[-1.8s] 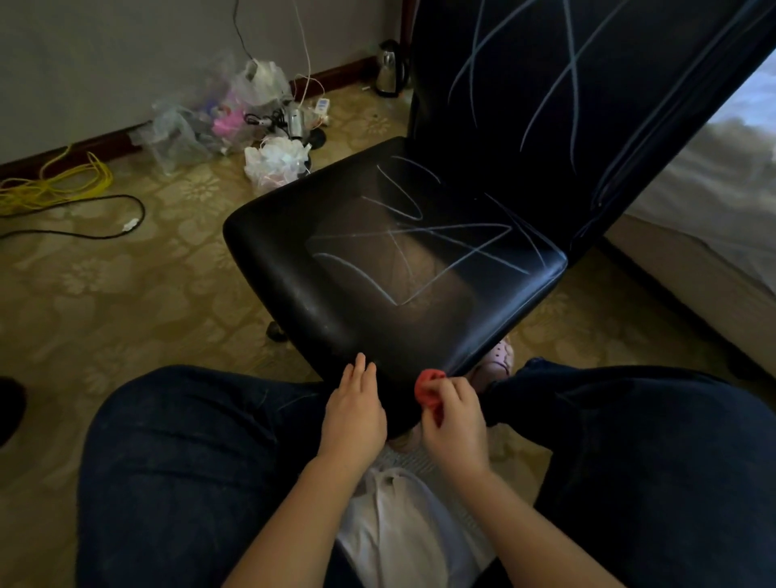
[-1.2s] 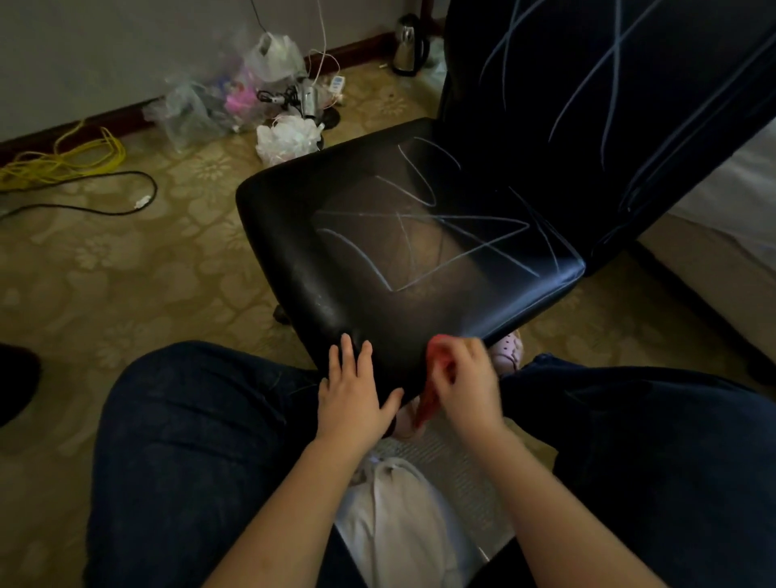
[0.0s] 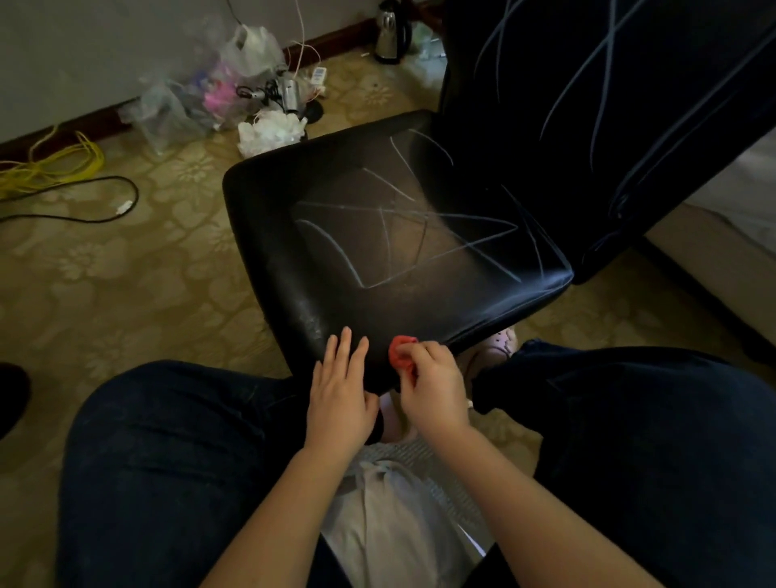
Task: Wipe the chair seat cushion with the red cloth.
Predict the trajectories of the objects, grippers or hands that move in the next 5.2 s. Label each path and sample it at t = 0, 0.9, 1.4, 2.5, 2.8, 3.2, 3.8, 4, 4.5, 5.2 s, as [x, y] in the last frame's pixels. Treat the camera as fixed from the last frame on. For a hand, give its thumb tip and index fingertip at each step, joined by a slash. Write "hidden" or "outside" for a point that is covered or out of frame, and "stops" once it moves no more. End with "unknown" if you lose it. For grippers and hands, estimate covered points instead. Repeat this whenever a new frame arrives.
red cloth: [401, 353] [453, 320] [432, 313] [424, 336] [449, 268] [342, 297] [347, 303] [422, 295] [345, 399] [390, 383]
left hand: [366, 388]/[361, 335] [360, 387]/[336, 330] [362, 383]/[331, 327] [321, 361]/[305, 332] [317, 359]/[307, 331] [311, 363]/[308, 330] [306, 359]/[307, 330] [311, 359]/[311, 331] [315, 374]/[320, 343] [333, 382]/[322, 348]
right hand: [405, 371]/[399, 355] [456, 319]/[455, 304] [439, 318]/[430, 297] [373, 337]/[355, 310] [457, 285]/[444, 264] [364, 328]/[343, 311] [367, 340]/[344, 321] [425, 308]/[412, 296] [358, 439]/[339, 414] [391, 411]/[382, 392]

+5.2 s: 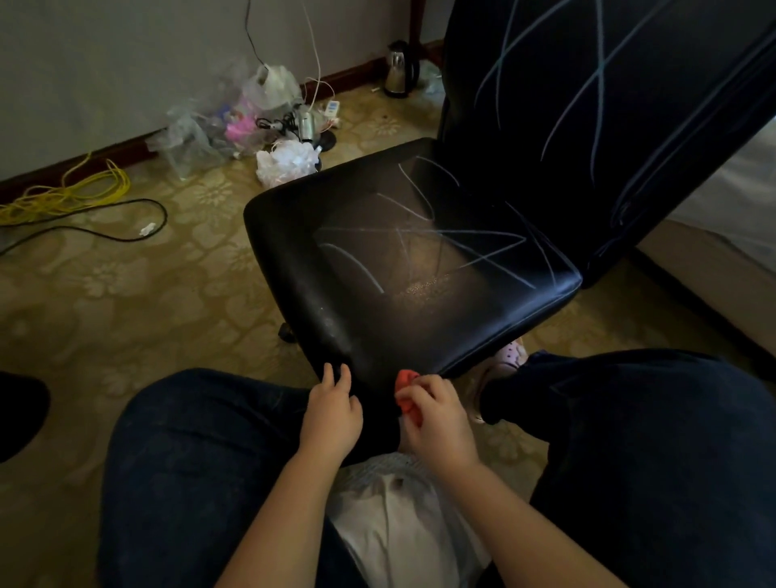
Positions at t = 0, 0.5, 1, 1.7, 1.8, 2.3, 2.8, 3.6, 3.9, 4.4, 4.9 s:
red cloth: [407, 390] [465, 332] [489, 315] [512, 328] [474, 340] [534, 327] [484, 335] [540, 338] [531, 346] [536, 347] [525, 270]
left hand: [353, 390]/[342, 358] [377, 399]/[361, 352] [353, 387]/[346, 346] [361, 387]/[340, 338] [353, 398]/[357, 340] [374, 404]/[381, 355] [360, 409]/[360, 357] [384, 411]/[375, 356] [432, 347]/[423, 306] [446, 303]/[435, 277] [440, 299]/[437, 277]
right hand: [408, 419]/[401, 399] [458, 359]/[456, 338] [491, 323]/[490, 306] [509, 338]/[511, 326] [470, 351]/[469, 337] [532, 335]/[537, 324] [487, 348]/[486, 332] [533, 342]/[547, 325] [527, 353]/[543, 338] [530, 350]/[540, 340] [528, 275]/[529, 272]

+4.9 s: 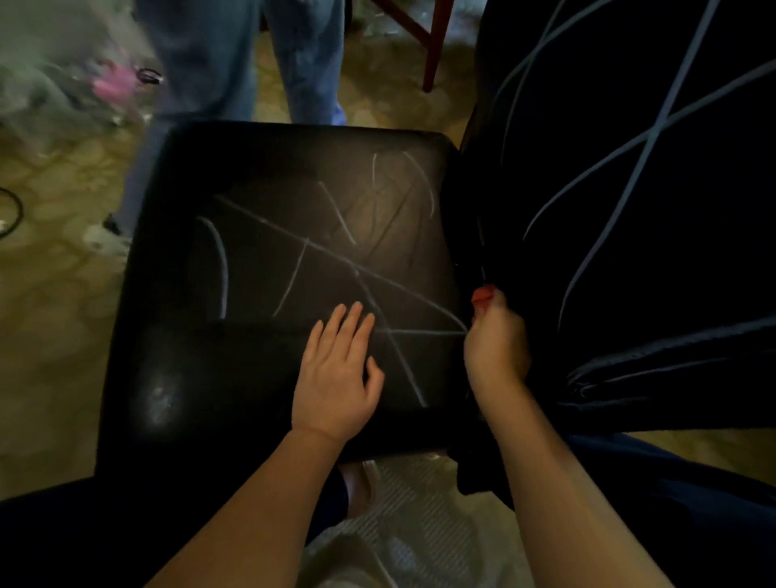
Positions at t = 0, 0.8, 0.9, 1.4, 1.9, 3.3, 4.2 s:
red cloth: [483, 298] [456, 296] [459, 338] [470, 265] [466, 253] [434, 372] [412, 349]
left hand: [370, 356]/[367, 318] [355, 360]/[355, 319] [353, 362]/[355, 320] [356, 360]/[356, 320] [352, 360]/[354, 319] [296, 356]/[291, 324] [290, 398]/[248, 349]
right hand: [486, 308]/[487, 299] [462, 320]/[458, 287] [459, 364]/[461, 328] [474, 283]/[480, 261] [472, 267]/[472, 250] [435, 407]/[429, 365] [436, 385]/[409, 332]

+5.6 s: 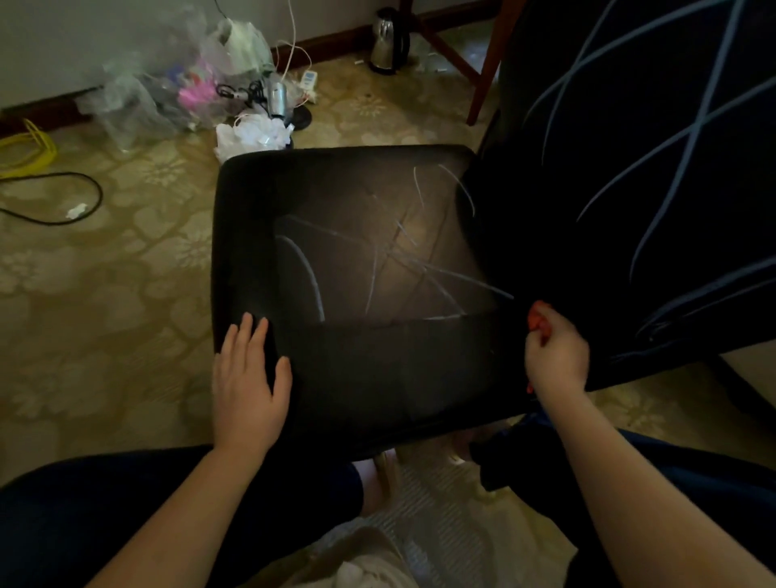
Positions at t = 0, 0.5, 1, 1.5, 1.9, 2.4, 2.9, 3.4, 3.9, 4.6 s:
red cloth: [537, 324] [492, 332] [364, 340] [531, 310] [417, 310] [514, 293] [508, 284] [404, 301] [370, 315] [347, 354]
left hand: [281, 356]/[259, 322] [278, 359]/[261, 325] [275, 364]/[262, 330] [271, 365]/[262, 330] [269, 366]/[262, 331] [269, 368]/[263, 332] [268, 369]/[263, 331] [267, 369]/[262, 331] [268, 369]/[263, 330] [293, 391]/[292, 373]
right hand: [538, 334]/[538, 309] [502, 342]/[489, 310] [354, 366]/[356, 337] [528, 302]/[535, 282] [421, 332]/[412, 303] [515, 303]/[516, 280] [513, 295]/[511, 267] [424, 324]/[405, 292] [380, 354]/[364, 323] [371, 380]/[342, 356]

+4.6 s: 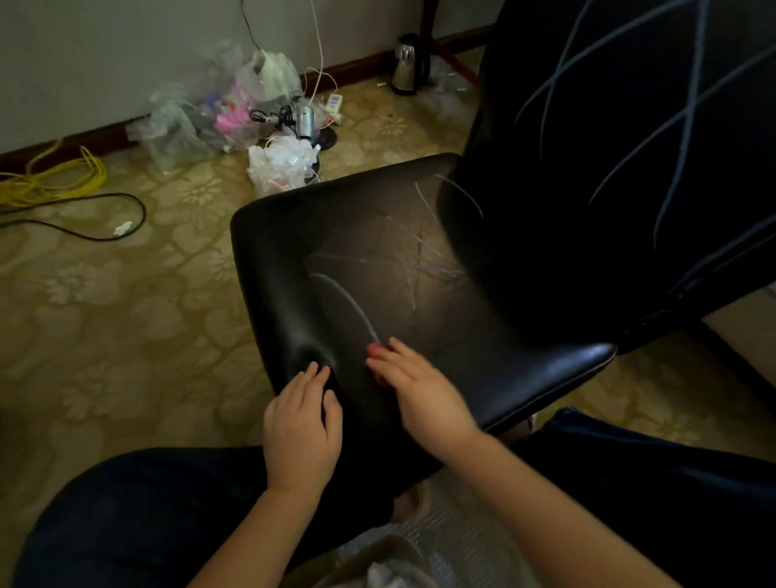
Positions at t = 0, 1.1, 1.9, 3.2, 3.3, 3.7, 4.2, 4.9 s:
red cloth: [377, 360] [379, 375] [496, 352] [508, 322] [440, 332] [516, 308] [470, 316] [433, 374]
left hand: [328, 394]/[326, 377] [341, 363]/[323, 331] [383, 394]/[350, 368] [346, 367]/[335, 338] [346, 368]/[336, 338] [343, 367]/[334, 335] [340, 369]/[335, 336] [342, 363]/[340, 331]
right hand: [400, 385]/[372, 362] [403, 404]/[369, 381] [497, 375]/[492, 337] [508, 343]/[520, 308] [445, 364]/[441, 325] [522, 327]/[516, 300] [481, 338]/[467, 312] [440, 402]/[434, 371]

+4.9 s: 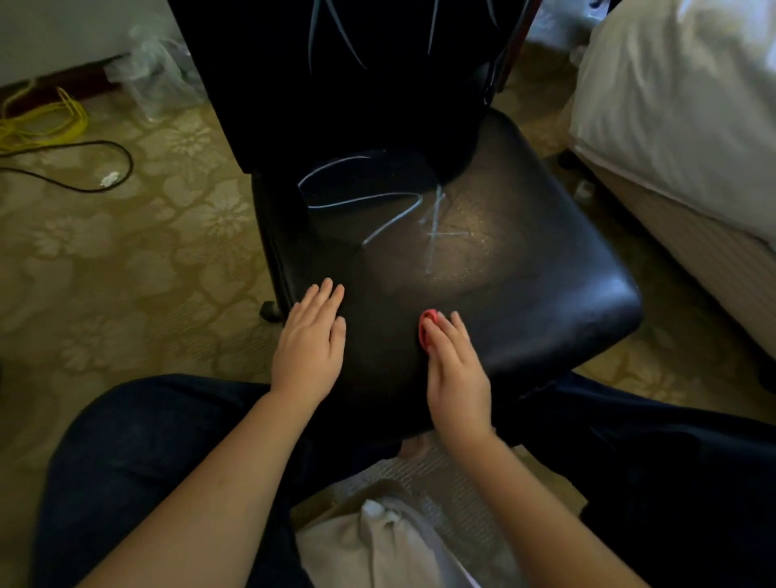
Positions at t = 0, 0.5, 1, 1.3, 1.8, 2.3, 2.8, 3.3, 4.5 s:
red cloth: [428, 326] [531, 296] [394, 339] [562, 297] [428, 241] [425, 247] [472, 194] [426, 221] [345, 234]
black leather swivel chair: [430, 246] [434, 243] [431, 242] [431, 241] [430, 236] [424, 226] [421, 224] [421, 221] [426, 219]
left hand: [336, 314]/[335, 282] [350, 335]/[346, 295] [323, 316]/[324, 286] [347, 298]/[316, 266] [333, 303]/[315, 273] [326, 299]/[312, 266] [322, 297]/[310, 265] [322, 296]/[312, 264] [337, 302]/[312, 279]
right hand: [435, 353]/[430, 323] [535, 315]/[532, 285] [415, 376]/[396, 344] [566, 311]/[564, 284] [428, 269]/[422, 244] [436, 262]/[426, 240] [481, 195]/[475, 176] [446, 238]/[425, 214] [353, 262]/[343, 218]

